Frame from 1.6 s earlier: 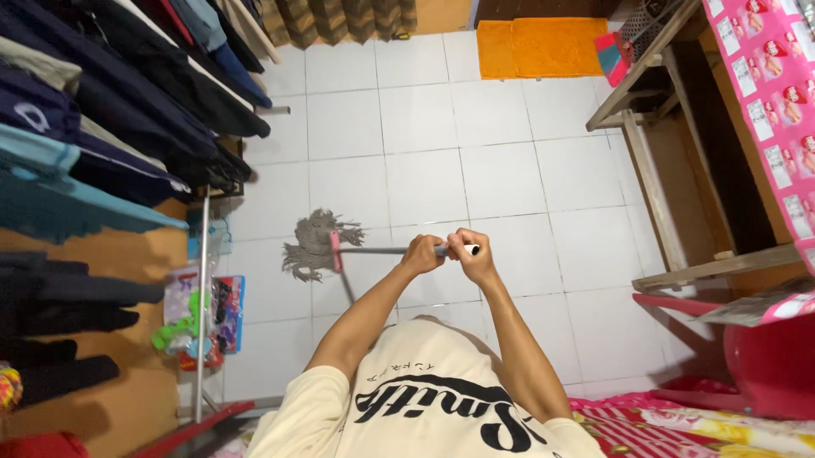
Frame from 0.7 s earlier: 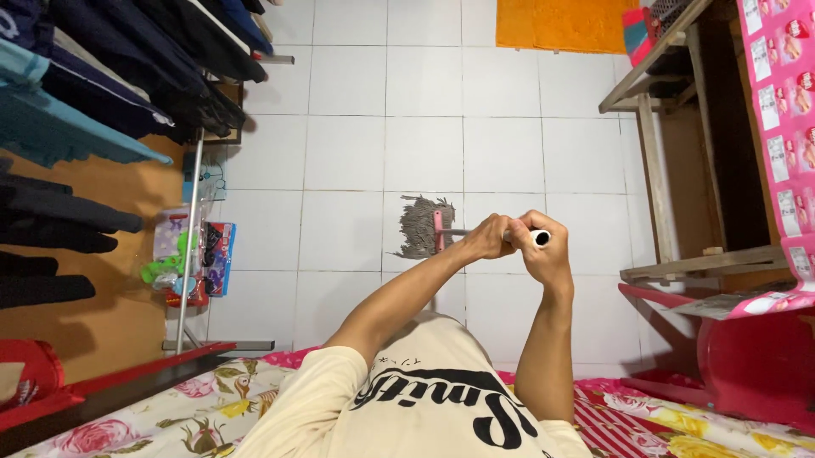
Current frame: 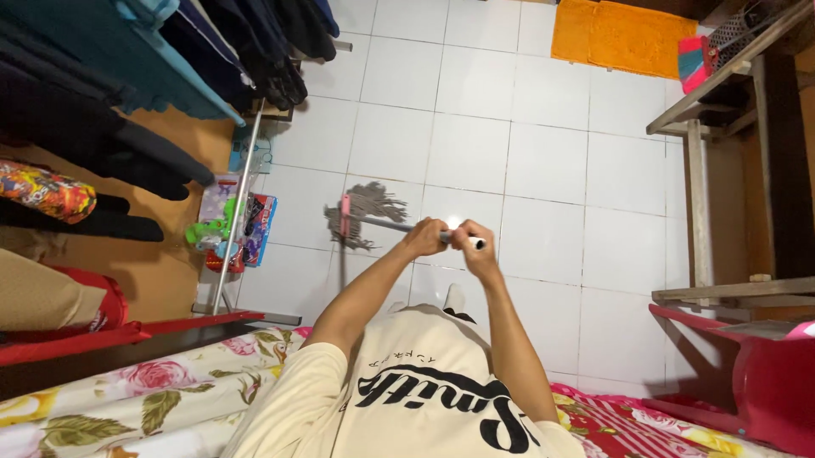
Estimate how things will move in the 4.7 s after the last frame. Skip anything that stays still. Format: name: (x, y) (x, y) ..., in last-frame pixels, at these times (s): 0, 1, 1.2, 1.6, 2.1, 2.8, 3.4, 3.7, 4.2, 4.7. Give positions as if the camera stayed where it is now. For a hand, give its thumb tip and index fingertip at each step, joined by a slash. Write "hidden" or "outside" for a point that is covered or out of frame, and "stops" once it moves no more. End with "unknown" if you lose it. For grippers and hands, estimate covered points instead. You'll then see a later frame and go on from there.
grey string mop with pink clamp: (349, 216) (472, 272) (495, 276) (478, 270) (370, 239) (380, 237) (531, 279) (529, 279) (435, 256) (362, 242)
left hand: (446, 241)/(448, 240) (536, 270)/(532, 267) (540, 279)/(535, 275) (537, 269)/(534, 265) (461, 256)/(467, 255) (474, 258)/(472, 253) (584, 283)/(578, 277) (593, 283)/(591, 279) (535, 266)/(541, 262) (464, 257)/(463, 255)
right hand: (456, 229)/(456, 242) (517, 266)/(525, 286) (511, 268)/(518, 283) (520, 255)/(527, 273) (470, 246)/(471, 258) (480, 248)/(484, 264) (583, 280)/(593, 297) (611, 271)/(615, 287) (561, 251)/(562, 263) (480, 246)/(483, 260)

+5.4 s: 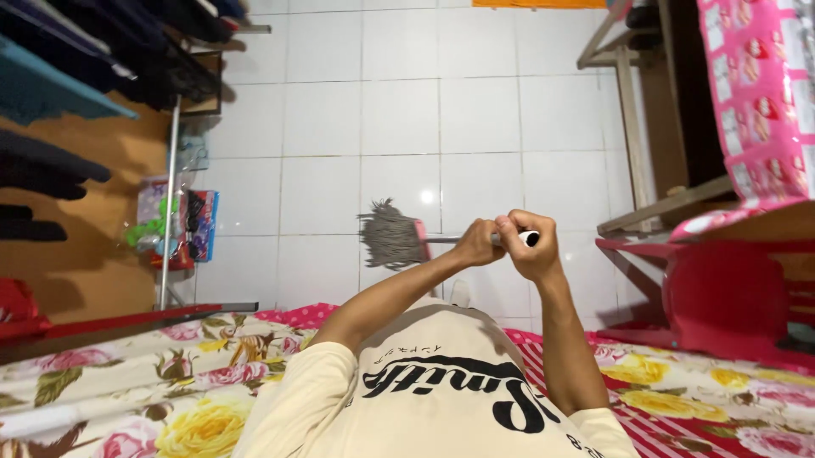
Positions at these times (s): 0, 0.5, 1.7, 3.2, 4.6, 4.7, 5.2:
grey string mop with pink clamp: (422, 239) (508, 238) (387, 219) (416, 195) (587, 205) (586, 201) (491, 182)
left hand: (503, 245)/(506, 241) (561, 256)/(555, 256) (482, 234)/(484, 231) (503, 221)/(502, 213) (627, 229)/(623, 224) (617, 226)/(613, 222) (574, 207)/(568, 205)
right hand: (500, 218)/(507, 241) (539, 223)/(545, 238) (492, 218)/(493, 235) (505, 201)/(503, 210) (622, 196)/(624, 210) (623, 188)/(619, 201) (588, 180)/(587, 196)

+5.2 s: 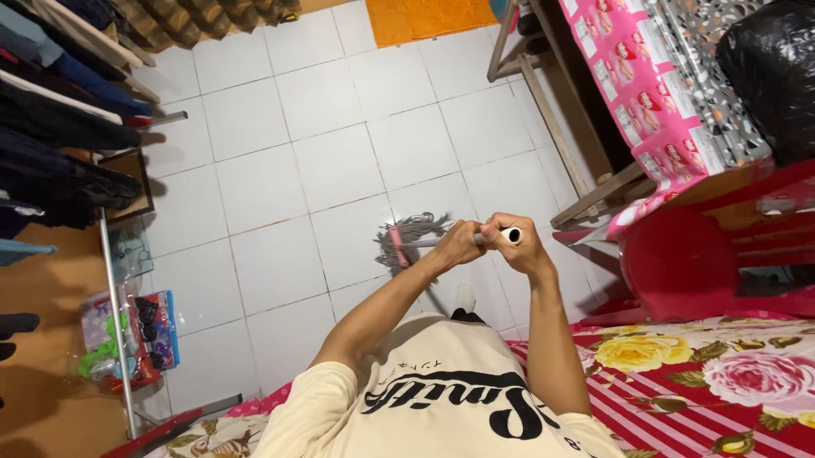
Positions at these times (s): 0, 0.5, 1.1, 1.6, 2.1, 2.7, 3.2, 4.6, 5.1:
grey string mop with pink clamp: (401, 246) (306, 253) (431, 238) (540, 196) (459, 202) (309, 222) (343, 214) (413, 179) (307, 216)
left hand: (489, 245)/(485, 242) (411, 246)/(410, 243) (506, 220)/(509, 218) (586, 201)/(580, 192) (527, 202)/(521, 203) (413, 218)/(410, 215) (432, 208)/(434, 205) (490, 180)/(484, 181) (410, 206)/(404, 208)
right hand: (484, 228)/(489, 241) (416, 228)/(421, 241) (521, 194)/(527, 211) (573, 179)/(572, 185) (532, 176)/(536, 186) (417, 199)/(419, 208) (432, 184)/(438, 194) (489, 153)/(491, 163) (411, 186)/(415, 196)

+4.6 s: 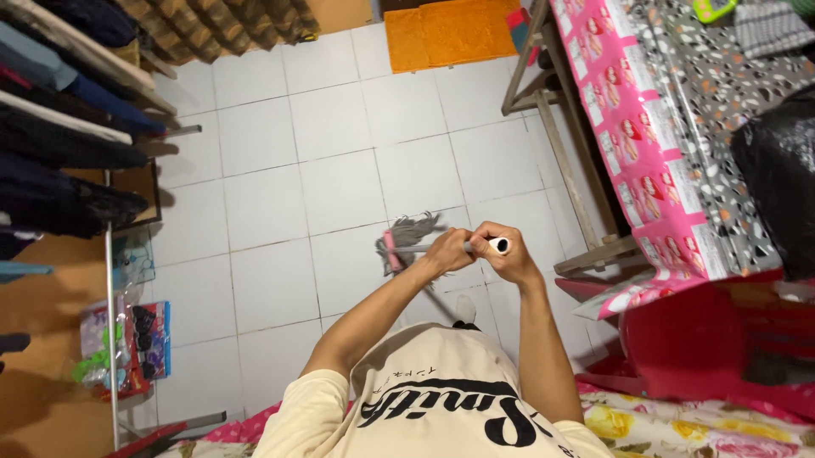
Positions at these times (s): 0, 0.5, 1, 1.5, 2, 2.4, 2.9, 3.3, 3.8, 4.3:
grey string mop with pink clamp: (393, 249) (285, 271) (382, 252) (515, 223) (461, 226) (364, 236) (293, 238) (367, 226) (502, 215) (470, 209)
left hand: (477, 252)/(472, 250) (396, 261)/(391, 261) (470, 243)/(472, 240) (575, 226)/(571, 214) (529, 220)/(535, 209) (450, 225)/(453, 224) (403, 233)/(401, 230) (471, 224)/(471, 223) (570, 219)/(571, 210) (548, 224)/(545, 223)
right hand: (471, 239)/(474, 248) (393, 251)/(397, 261) (471, 224)/(475, 235) (561, 206)/(563, 213) (522, 200)/(521, 206) (446, 204)/(450, 211) (404, 213)/(406, 223) (480, 202)/(479, 210) (554, 193)/(554, 201) (548, 196)/(549, 203)

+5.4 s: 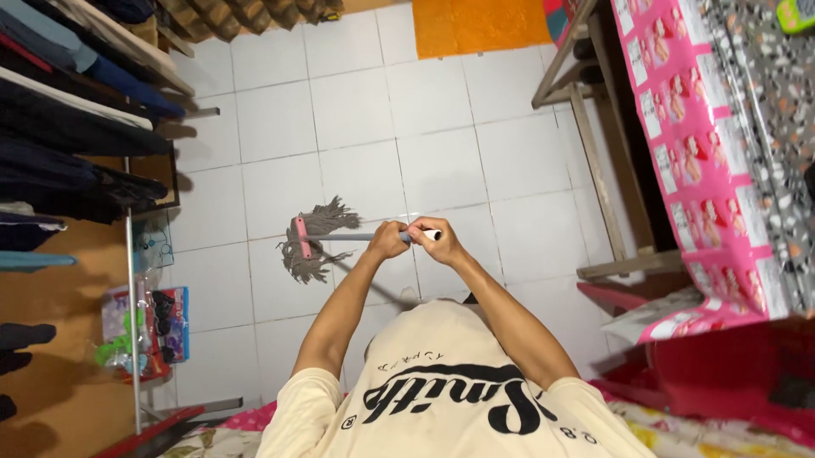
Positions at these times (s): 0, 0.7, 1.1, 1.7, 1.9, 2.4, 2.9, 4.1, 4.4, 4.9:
grey string mop with pink clamp: (307, 237) (515, 199) (559, 176) (425, 197) (371, 208) (313, 204) (412, 157) (403, 131) (336, 139) (384, 118)
left hand: (410, 241)/(411, 235) (585, 198)/(586, 189) (591, 192)/(591, 187) (506, 204)/(505, 199) (462, 208)/(464, 204) (410, 198)/(410, 191) (495, 136)/(495, 130) (486, 128)/(485, 125) (431, 148)/(432, 142) (471, 122)/(467, 117)
right hand: (410, 229)/(409, 234) (590, 176)/(586, 181) (594, 164)/(591, 162) (512, 181)/(508, 184) (468, 185)/(464, 189) (408, 178)/(405, 183) (498, 99)/(493, 104) (494, 88)/(490, 90) (441, 116)/(436, 120) (471, 77)/(470, 96)

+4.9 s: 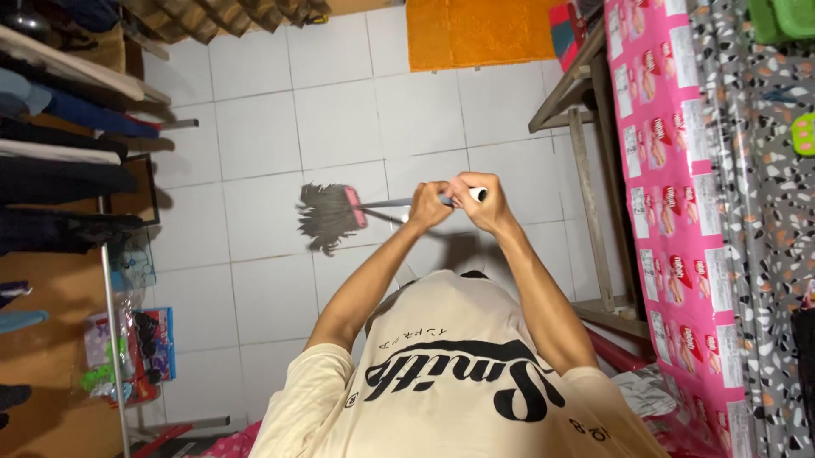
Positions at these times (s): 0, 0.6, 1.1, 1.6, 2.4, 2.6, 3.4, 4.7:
grey string mop with pink clamp: (358, 206) (514, 185) (434, 172) (334, 169) (447, 133) (496, 126) (366, 136) (482, 108)
left hand: (457, 202)/(454, 194) (550, 208)/(548, 204) (517, 196)/(515, 188) (432, 179)/(437, 166) (525, 144)/(515, 141) (552, 139)/(545, 140) (461, 152)/(465, 146) (533, 131)/(530, 131)
right hand: (453, 181)/(452, 198) (531, 176)/(532, 176) (518, 166)/(514, 169) (441, 151)/(437, 160) (526, 102)/(526, 120) (544, 100)/(547, 113) (464, 113)/(460, 121) (513, 79)/(514, 89)

